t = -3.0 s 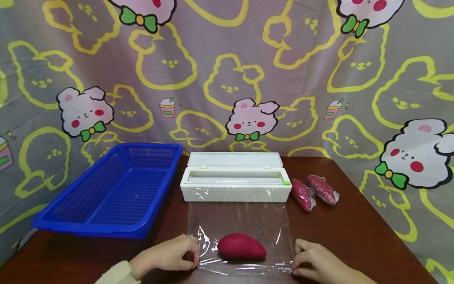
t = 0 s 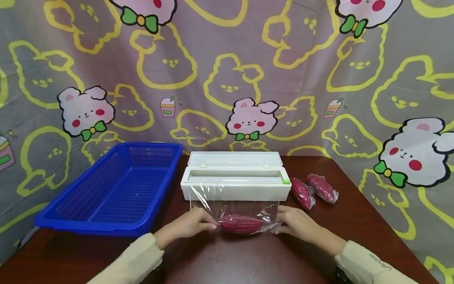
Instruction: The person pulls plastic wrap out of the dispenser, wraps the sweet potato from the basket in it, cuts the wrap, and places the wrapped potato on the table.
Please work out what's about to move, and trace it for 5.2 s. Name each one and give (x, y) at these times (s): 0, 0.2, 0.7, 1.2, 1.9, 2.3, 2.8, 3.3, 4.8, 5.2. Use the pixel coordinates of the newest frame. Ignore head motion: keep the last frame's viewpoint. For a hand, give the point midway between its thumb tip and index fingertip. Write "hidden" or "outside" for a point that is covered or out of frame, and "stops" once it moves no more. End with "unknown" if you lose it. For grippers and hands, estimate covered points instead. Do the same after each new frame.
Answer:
red sweet potato: (240, 224) (240, 221) (237, 213) (237, 204) (238, 201) (238, 192) (238, 189) (237, 195) (238, 203) (227, 202)
clear plastic wrap sheet: (238, 211) (238, 210) (237, 207) (238, 203) (238, 199) (238, 192) (239, 190) (238, 195) (242, 202) (223, 199)
left hand: (216, 228) (215, 226) (210, 215) (215, 201) (220, 200) (219, 191) (224, 189) (222, 196) (225, 203) (246, 193)
right hand: (274, 231) (277, 225) (276, 208) (267, 207) (264, 203) (261, 191) (254, 195) (254, 198) (281, 187) (279, 188)

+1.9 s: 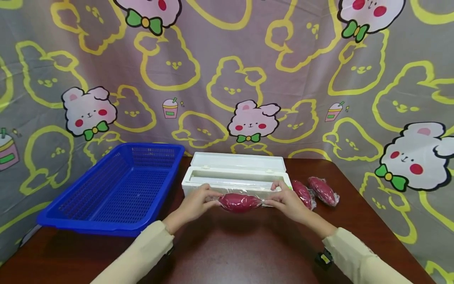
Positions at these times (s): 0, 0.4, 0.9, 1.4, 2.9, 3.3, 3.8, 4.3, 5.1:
red sweet potato: (239, 202) (240, 194) (239, 190) (238, 197) (240, 205) (247, 207) stops
clear plastic wrap sheet: (240, 200) (240, 194) (240, 191) (239, 197) (244, 204) (249, 205) stops
left hand: (222, 201) (220, 192) (225, 190) (224, 197) (227, 204) (248, 195) (276, 188) (292, 187) (292, 187)
right hand: (265, 204) (263, 193) (255, 196) (255, 199) (282, 189) (281, 190) (282, 188) (287, 189) (287, 189)

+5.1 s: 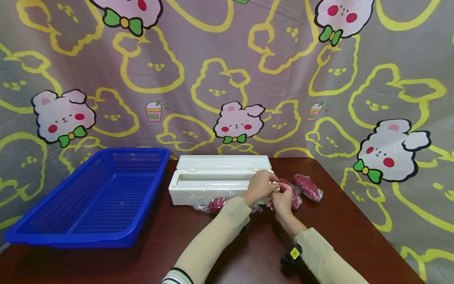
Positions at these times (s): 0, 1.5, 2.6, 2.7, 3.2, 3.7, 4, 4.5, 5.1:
green cutter slider: hidden hidden (256, 186) (251, 186) (232, 185) (202, 185) (199, 186) (189, 186) (178, 187)
left hand: (279, 185) (272, 186) (255, 187) (251, 187) (232, 187) (202, 187) (197, 187) (189, 186) (177, 185)

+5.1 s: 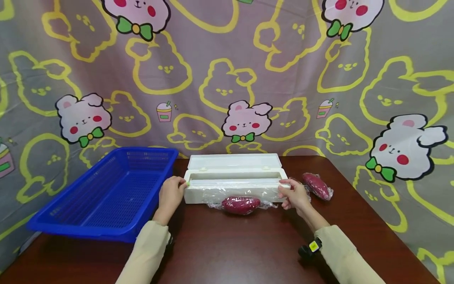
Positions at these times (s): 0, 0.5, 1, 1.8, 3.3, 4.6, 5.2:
red sweet potato: (240, 205) (240, 205) (240, 205) (251, 223) (250, 237) (248, 213) (247, 206)
clear plastic wrap sheet: (240, 202) (240, 202) (240, 202) (250, 235) (252, 236) (248, 211) (247, 205)
left hand: (186, 182) (206, 183) (219, 187) (246, 224) (236, 243) (239, 212) (239, 207)
right hand: (280, 185) (280, 183) (289, 186) (259, 229) (269, 243) (260, 220) (253, 209)

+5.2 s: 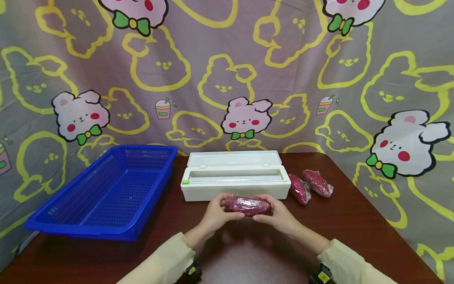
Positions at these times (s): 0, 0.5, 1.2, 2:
red sweet potato: (248, 206) (247, 204) (262, 210) (293, 213)
clear plastic wrap sheet: (248, 206) (247, 204) (261, 209) (293, 212)
left hand: (239, 205) (238, 203) (240, 212) (243, 219)
right hand: (253, 207) (258, 204) (271, 214) (300, 225)

